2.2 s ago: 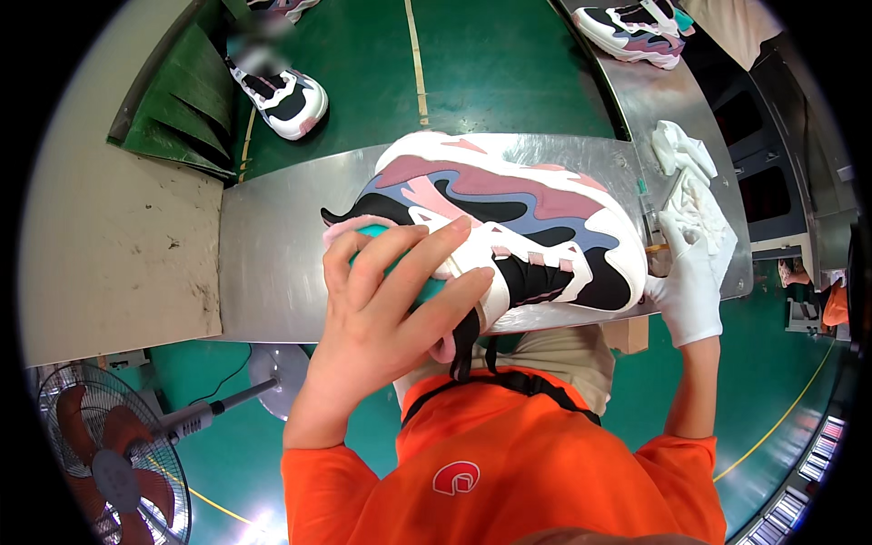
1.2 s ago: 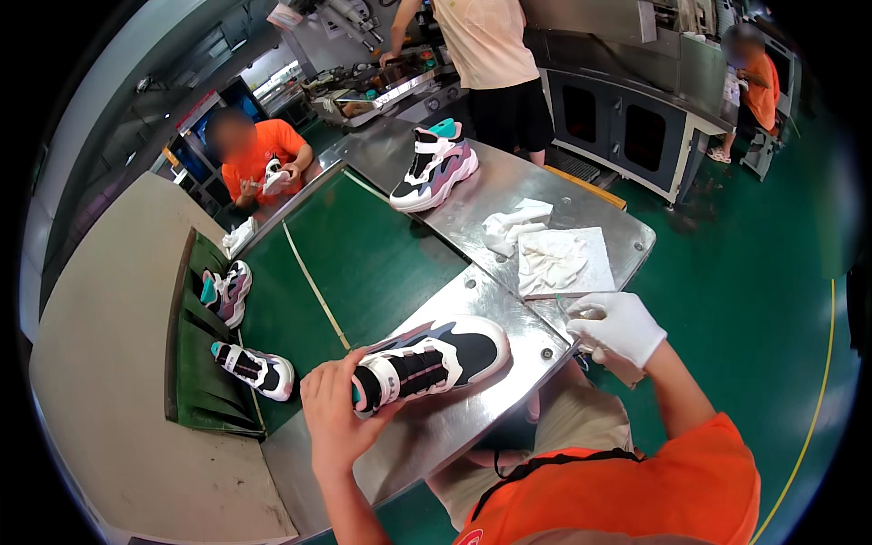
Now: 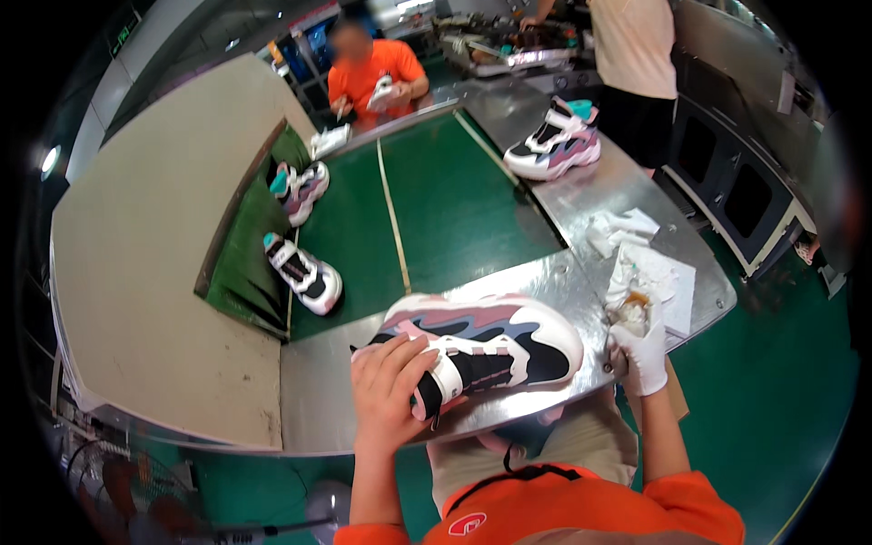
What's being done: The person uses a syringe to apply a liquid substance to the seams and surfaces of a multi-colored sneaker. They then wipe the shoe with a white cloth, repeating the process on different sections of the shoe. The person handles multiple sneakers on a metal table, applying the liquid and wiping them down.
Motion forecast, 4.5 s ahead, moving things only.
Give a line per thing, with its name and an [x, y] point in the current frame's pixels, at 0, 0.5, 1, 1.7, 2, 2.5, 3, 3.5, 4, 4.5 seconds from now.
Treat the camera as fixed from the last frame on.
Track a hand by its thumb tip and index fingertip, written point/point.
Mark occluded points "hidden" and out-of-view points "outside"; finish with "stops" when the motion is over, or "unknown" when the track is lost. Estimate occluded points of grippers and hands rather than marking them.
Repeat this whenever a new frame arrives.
white, black and mauve sneaker: [474, 354] [470, 360] [476, 361] [477, 362] [476, 370] [463, 365] [475, 361] [480, 353] [491, 335] [584, 176]
green-tipped syringe with padded plunger: [638, 292] [637, 291] [636, 289] [635, 286] [630, 251] [471, 241] [578, 193] [656, 282] [641, 297] [633, 303]
left hand: [453, 390]/[432, 353] [435, 403]/[435, 378] [434, 404]/[436, 380] [431, 406]/[439, 386] [438, 408]/[446, 395] [447, 407]/[450, 396] [447, 403]/[448, 384] [440, 381]/[447, 353] [466, 360]/[450, 322] [581, 149]/[550, 128]
right hand: [611, 331]/[630, 292] [617, 328]/[636, 285] [611, 330]/[631, 291] [610, 331]/[631, 290] [599, 316]/[615, 252] [498, 293]/[464, 271] [583, 274]/[556, 229] [619, 332]/[643, 288] [604, 338]/[633, 297] [596, 345]/[623, 295]

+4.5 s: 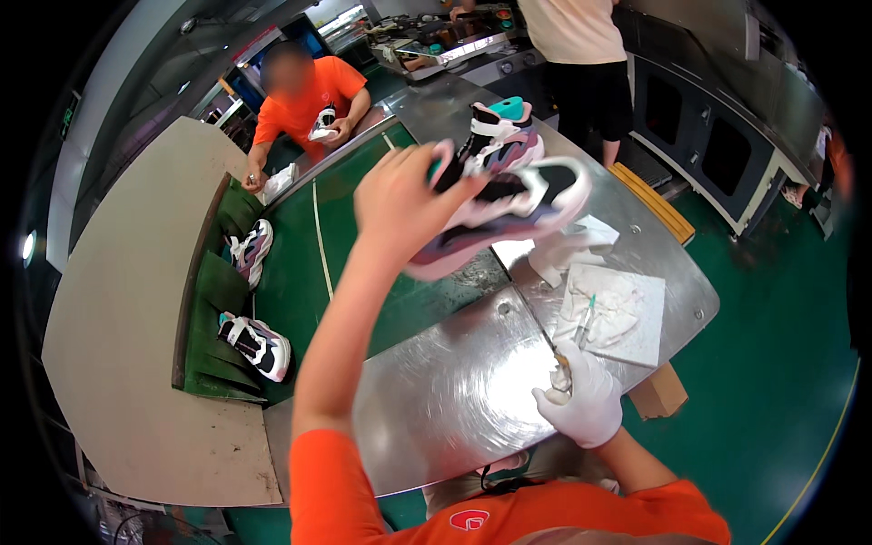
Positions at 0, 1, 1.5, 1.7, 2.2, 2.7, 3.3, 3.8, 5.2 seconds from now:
white, black and mauve sneaker: [493, 211] [538, 185] stops
white, black and mauve sneaker: [501, 136] [491, 154] [387, 250] [313, 385] [355, 429] [369, 422] [436, 445] [430, 449] [425, 446]
green-tipped syringe with padded plunger: [576, 343] [588, 340] [578, 338] [580, 335] [569, 329] [578, 349] [445, 419] [413, 423] [416, 426]
left hand: [479, 184]/[439, 166] [450, 171]/[462, 195] [339, 266]/[350, 273] [272, 417]/[283, 412] [465, 482]/[480, 455] [331, 433]/[321, 384] [416, 490]/[421, 478] [424, 491]/[428, 479] [423, 508]/[431, 480]
right hand: [539, 391]/[561, 339] [550, 392]/[573, 345] [543, 383]/[565, 337] [550, 378]/[573, 335] [545, 370]/[565, 329] [557, 402]/[574, 352] [496, 468]/[468, 403] [493, 425]/[420, 421] [440, 428]/[445, 420]

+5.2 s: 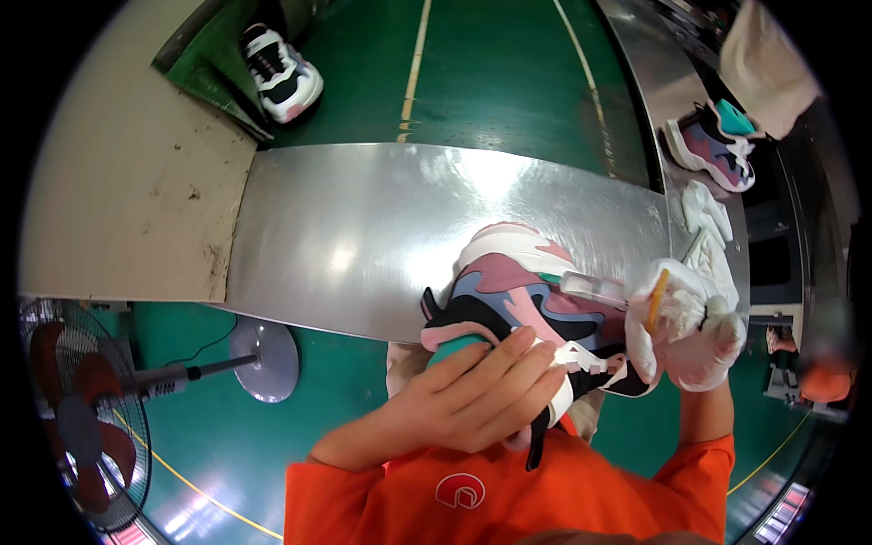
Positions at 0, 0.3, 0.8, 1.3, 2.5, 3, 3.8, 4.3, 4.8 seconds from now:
white, black and mauve sneaker: [531, 311] [530, 319] [526, 320] [533, 321] [558, 318] [560, 317] [564, 317] [569, 312] [575, 297]
green-tipped syringe with padded plunger: [609, 292] [610, 294] [621, 296] [639, 309] [677, 320] [688, 321] [685, 334] [683, 343] [679, 330]
left hand: [537, 411]/[546, 367] [519, 382]/[538, 374] [510, 389]/[532, 368] [512, 380]/[539, 367] [533, 360]/[555, 348] [532, 351]/[553, 344] [539, 353]/[549, 339] [537, 345]/[552, 333] [559, 339]/[561, 330]
right hand: [743, 332]/[625, 299] [743, 336]/[617, 301] [739, 340]/[627, 303] [723, 350]/[654, 329] [755, 344]/[684, 326] [780, 367]/[685, 326] [757, 384]/[684, 334] [742, 398]/[685, 342] [721, 376]/[682, 338]

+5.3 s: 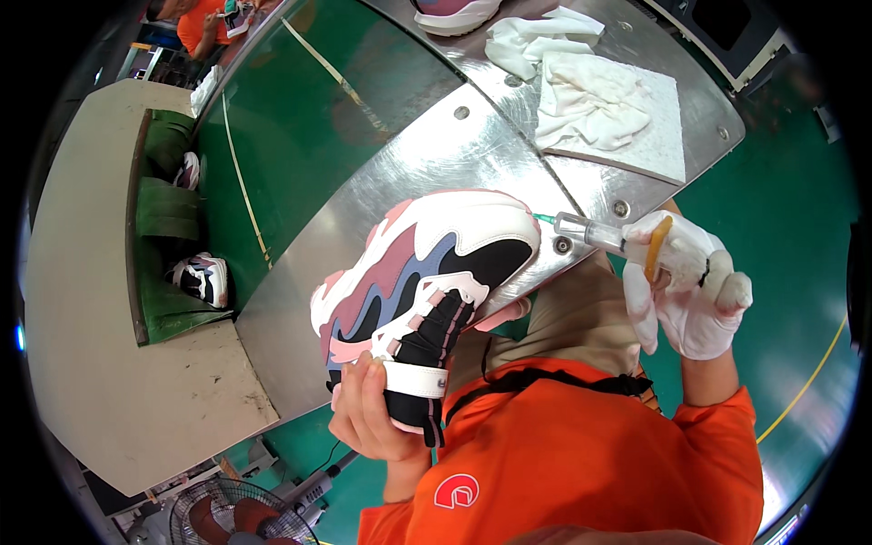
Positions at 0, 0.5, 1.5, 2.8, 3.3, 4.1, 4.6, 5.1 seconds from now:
white, black and mauve sneaker: [420, 300] [414, 291] [389, 226] [381, 233] [380, 242] [350, 290] [334, 285] [383, 273]
green-tipped syringe with padded plunger: [604, 236] [580, 256] [544, 237] [554, 78] [587, 59] [283, 219] [284, 178] [395, 195]
left hand: [415, 359]/[373, 362] [415, 348]/[358, 338] [362, 270]/[315, 227] [298, 273]/[328, 158] [466, 194]/[472, 162] [264, 222]/[268, 124] [255, 232]/[257, 140] [262, 246]/[263, 183]
right hand: [721, 288]/[618, 245] [627, 337]/[592, 283] [561, 393]/[570, 337] [485, 154]/[532, 90] [532, 107]/[570, 68] [775, 512]/[359, 223] [626, 228]/[345, 138] [476, 220]/[427, 187]

